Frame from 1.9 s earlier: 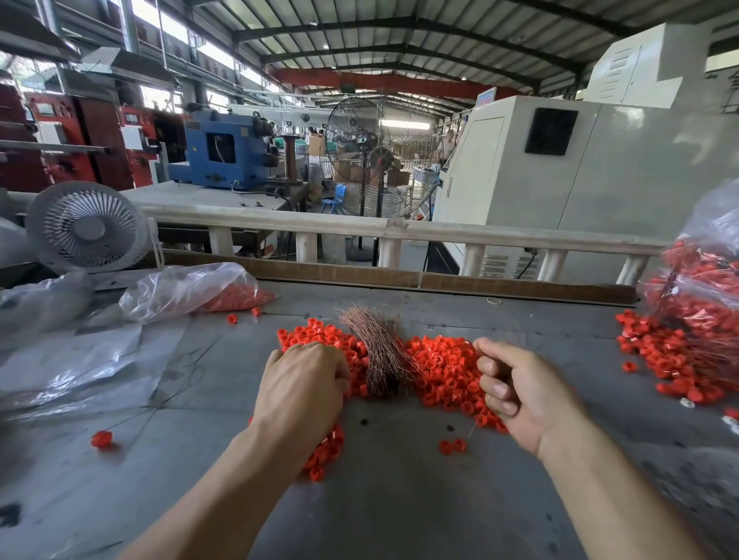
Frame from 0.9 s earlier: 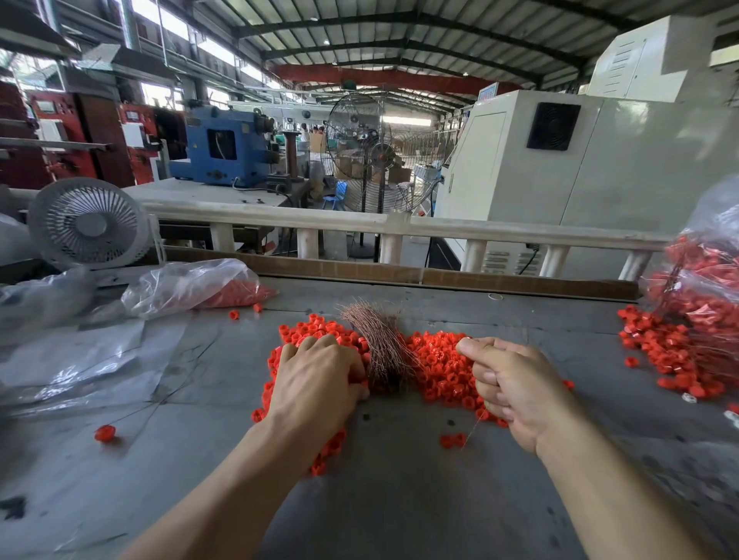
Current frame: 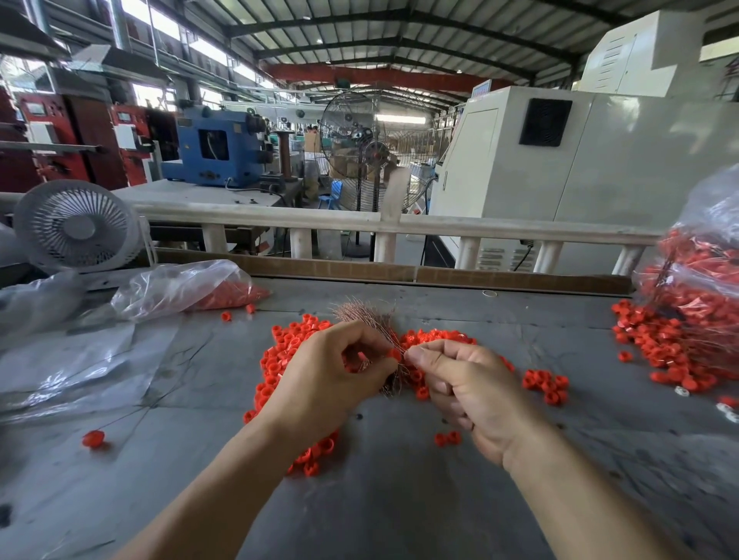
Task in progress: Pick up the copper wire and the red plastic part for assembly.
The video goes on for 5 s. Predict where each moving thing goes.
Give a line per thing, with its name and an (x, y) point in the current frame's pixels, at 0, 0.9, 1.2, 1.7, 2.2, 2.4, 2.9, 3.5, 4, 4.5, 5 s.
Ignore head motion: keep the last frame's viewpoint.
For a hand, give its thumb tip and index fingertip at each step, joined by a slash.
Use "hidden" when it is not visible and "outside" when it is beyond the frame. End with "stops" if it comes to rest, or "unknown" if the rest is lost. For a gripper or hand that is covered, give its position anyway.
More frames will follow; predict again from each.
thin copper wire: (423, 372) (416, 364) (407, 353) (407, 352) (402, 343) (399, 346) (402, 347) (404, 345) (402, 354) (411, 358) (404, 367)
red plastic cap: (394, 354) (398, 344) (393, 341) (395, 341) (389, 336) (391, 337) (396, 338) (395, 338) (390, 328) (384, 335) (390, 344)
left hand: (393, 363)/(390, 357) (395, 357)/(402, 339) (393, 355)/(392, 343) (392, 355)/(400, 330) (387, 346)/(396, 325) (389, 346)/(398, 324) (390, 343)/(402, 323) (385, 341)/(400, 325) (380, 332)/(395, 324) (375, 334)/(392, 333) (381, 343)/(392, 343)
right hand: (409, 351)/(414, 359) (409, 339)/(408, 351) (403, 342)/(401, 358) (405, 344)/(397, 352) (409, 336)/(405, 351) (399, 341)/(400, 350) (400, 343)/(399, 348) (408, 341)/(405, 347) (416, 348)/(389, 343) (444, 332)/(439, 350) (430, 388)/(436, 394)

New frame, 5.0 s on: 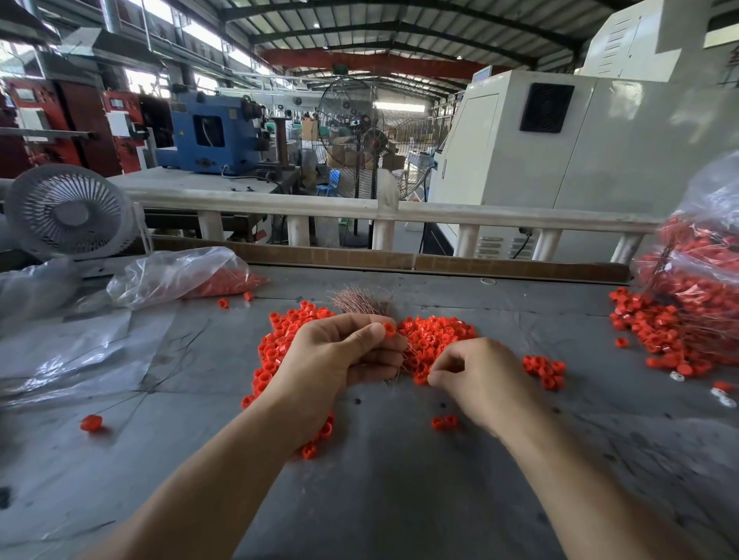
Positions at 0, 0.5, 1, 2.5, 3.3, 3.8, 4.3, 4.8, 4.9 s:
thin copper wire: (402, 352) (399, 353) (401, 354) (398, 355) (396, 358) (393, 360) (393, 357) (387, 354) (388, 355)
red plastic cap: (388, 329) (390, 331) (390, 333) (391, 330) (394, 328) (397, 333) (403, 331) (393, 326) (396, 326)
small red plastic plug: hidden (427, 369) hidden (407, 327) (398, 328) (400, 333) (407, 331) (396, 326) (398, 326)
left hand: (379, 329)/(390, 328) (381, 331)/(392, 330) (380, 333)/(392, 331) (379, 331)/(390, 326) (388, 332)/(397, 323) (392, 335)/(402, 334) (386, 332)/(405, 335) (386, 330)/(393, 323) (383, 327)/(394, 327)
right hand: (428, 374)/(434, 379) (415, 374)/(418, 370) (418, 366)/(423, 363) (408, 331)/(408, 327) (401, 337)/(397, 324) (393, 340)/(395, 331) (411, 332)/(411, 334) (393, 341)/(389, 313) (392, 338)/(393, 316)

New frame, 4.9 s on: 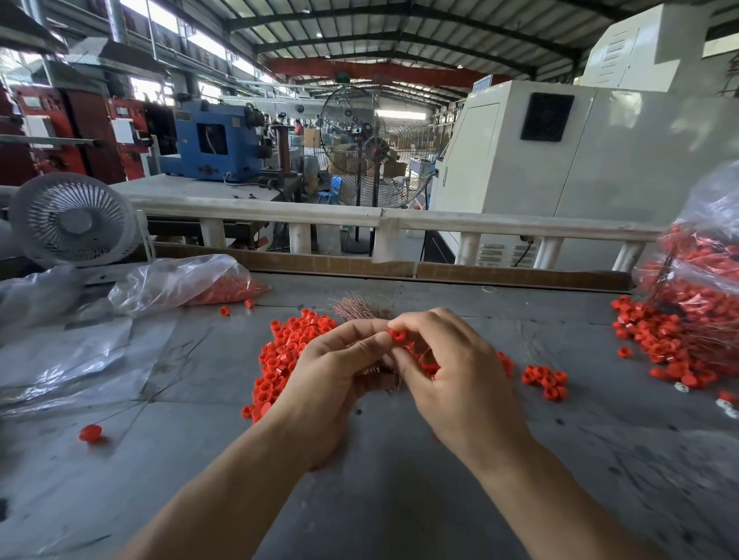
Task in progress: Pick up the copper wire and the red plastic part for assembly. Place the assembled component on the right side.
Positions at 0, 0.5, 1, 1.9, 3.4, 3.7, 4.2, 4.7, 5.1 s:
thin copper wire: (389, 365) (378, 344) (366, 340) (479, 311) hidden hidden hidden hidden hidden
red plastic cap: (397, 336) (392, 349) (431, 340) (490, 327) hidden hidden hidden hidden hidden
small red plastic plug: (400, 336) (394, 349) (434, 340) (493, 327) hidden hidden hidden hidden hidden
thin copper wire: hidden hidden hidden hidden hidden (403, 347) (400, 339) (396, 330) (394, 328)
left hand: (385, 337)/(395, 336) (375, 329)/(376, 330) (347, 314)/(355, 331) (358, 325)/(370, 338) (373, 361)/(375, 370) (382, 369)/(387, 371) (382, 356)/(393, 339) (392, 335)/(402, 332) (390, 329)/(391, 329)
right hand: (394, 348)/(395, 326) (389, 356)/(384, 336) (382, 369)/(377, 360) (488, 327)/(487, 322) (412, 358)/(423, 360) (422, 351)/(425, 364) (412, 340)/(423, 349) (403, 340)/(391, 311) (393, 335)/(393, 332)

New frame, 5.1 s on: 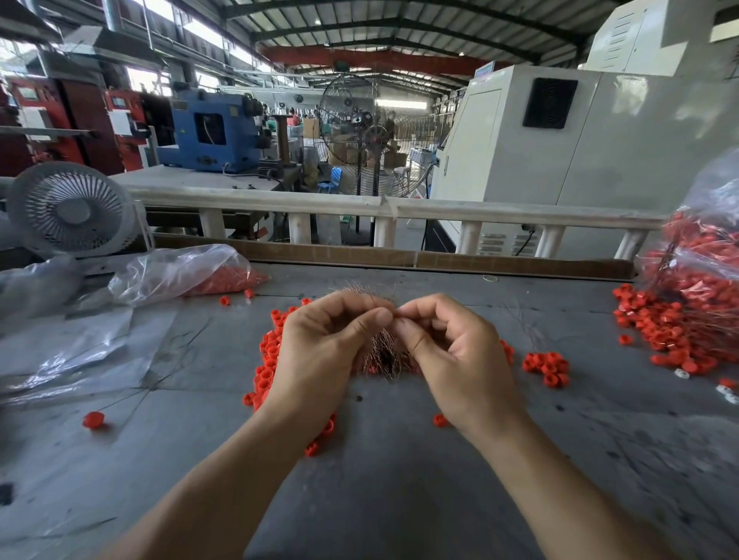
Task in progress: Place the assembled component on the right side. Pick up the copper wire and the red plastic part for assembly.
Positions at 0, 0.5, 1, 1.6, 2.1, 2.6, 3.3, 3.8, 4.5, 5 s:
thin copper wire: (394, 314) (384, 325) (456, 293) (433, 304) (418, 319) (414, 322) (405, 329) (399, 332) (406, 325) (402, 318)
red plastic cap: hidden hidden hidden hidden hidden hidden (397, 331) (390, 339) (396, 329) (388, 311)
left hand: (389, 316)/(390, 315) (389, 314)/(377, 319) (336, 315)/(334, 323) (348, 377)/(301, 375) (339, 382)/(323, 371) (328, 388)/(332, 385) (386, 352)/(397, 324) (397, 352)/(400, 293) (401, 342)/(401, 326) (387, 327)/(392, 300)
right hand: (393, 322)/(393, 318) (382, 327)/(378, 333) (459, 283)/(459, 293) (430, 313)/(430, 317) (418, 324)/(417, 328) (414, 326)/(413, 334) (406, 327)/(404, 335) (396, 329)/(395, 333) (402, 323)/(403, 326) (408, 313)/(402, 319)

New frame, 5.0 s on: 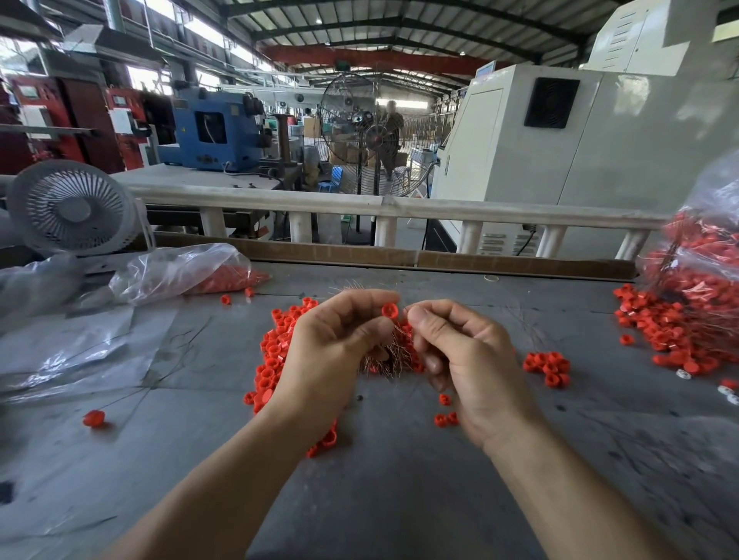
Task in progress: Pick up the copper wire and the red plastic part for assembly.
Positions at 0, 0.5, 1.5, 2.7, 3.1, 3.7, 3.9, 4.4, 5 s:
thin copper wire: (404, 318) (404, 321) (401, 321) (397, 325) (403, 327) (406, 326) (407, 326) (398, 330) (391, 341)
red plastic cap: (390, 311) (392, 312) (390, 316) (387, 310) (397, 312) (396, 316) (398, 316) (386, 310) (374, 318)
left hand: (389, 326)/(394, 300) (388, 326)/(401, 302) (389, 323)/(406, 293) (393, 328)/(389, 304) (393, 326)/(395, 304) (387, 324)/(395, 303) (388, 328)/(398, 307) (382, 319)/(390, 308) (372, 324)/(373, 319)
right hand: (410, 313)/(405, 319) (411, 316)/(408, 327) (408, 317)/(402, 324) (402, 318)/(399, 331) (408, 317)/(406, 331) (410, 317)/(404, 323) (409, 317)/(404, 325) (409, 331)/(385, 327) (427, 367)/(430, 374)

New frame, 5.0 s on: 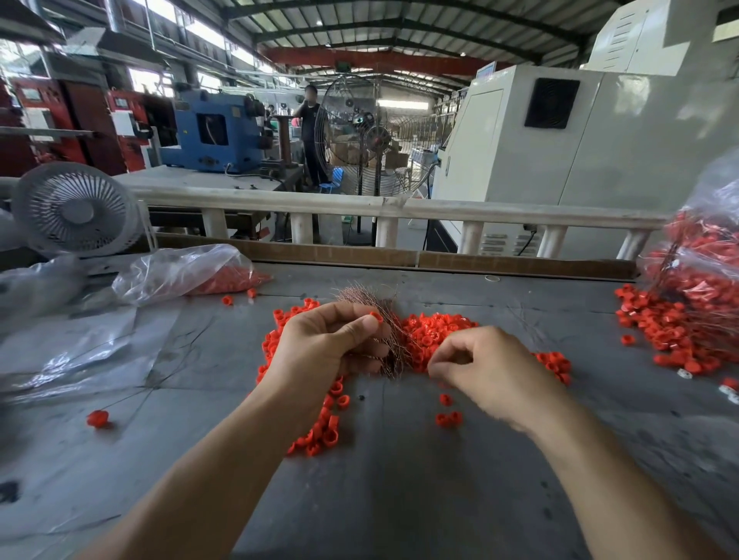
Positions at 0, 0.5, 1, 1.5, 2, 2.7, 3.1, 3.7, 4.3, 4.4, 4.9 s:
thin copper wire: (393, 341) (396, 345) (402, 347) (402, 379) (397, 385) (404, 387) (400, 372) (399, 367) (398, 360) (396, 360) (404, 311)
red plastic cap: (375, 318) (380, 322) (388, 325) (398, 323) (401, 322) (400, 325) (402, 326) (405, 327) (397, 313) (401, 313) (421, 310)
small red plastic plug: (442, 420) (433, 389) (424, 354) (413, 317) (405, 321) (404, 324) (405, 325) (407, 327) (398, 313) (402, 313) (422, 310)
left hand: (373, 323)/(374, 319) (375, 327)/(377, 323) (388, 328)/(389, 326) (398, 327)/(400, 321) (400, 334)/(399, 322) (399, 332)/(401, 327) (393, 325)/(403, 329) (398, 328)/(412, 334) (391, 321)/(397, 317) (394, 322)/(396, 317) (390, 322)/(401, 323)
right hand: (428, 367)/(431, 373) (426, 405)/(437, 399) (414, 337)/(418, 343) (418, 319)/(415, 313) (410, 327)/(407, 319) (409, 333)/(404, 325) (392, 337)/(392, 322) (415, 329)/(409, 328) (409, 322)/(400, 292) (404, 328)/(390, 296) (419, 318)/(420, 298)

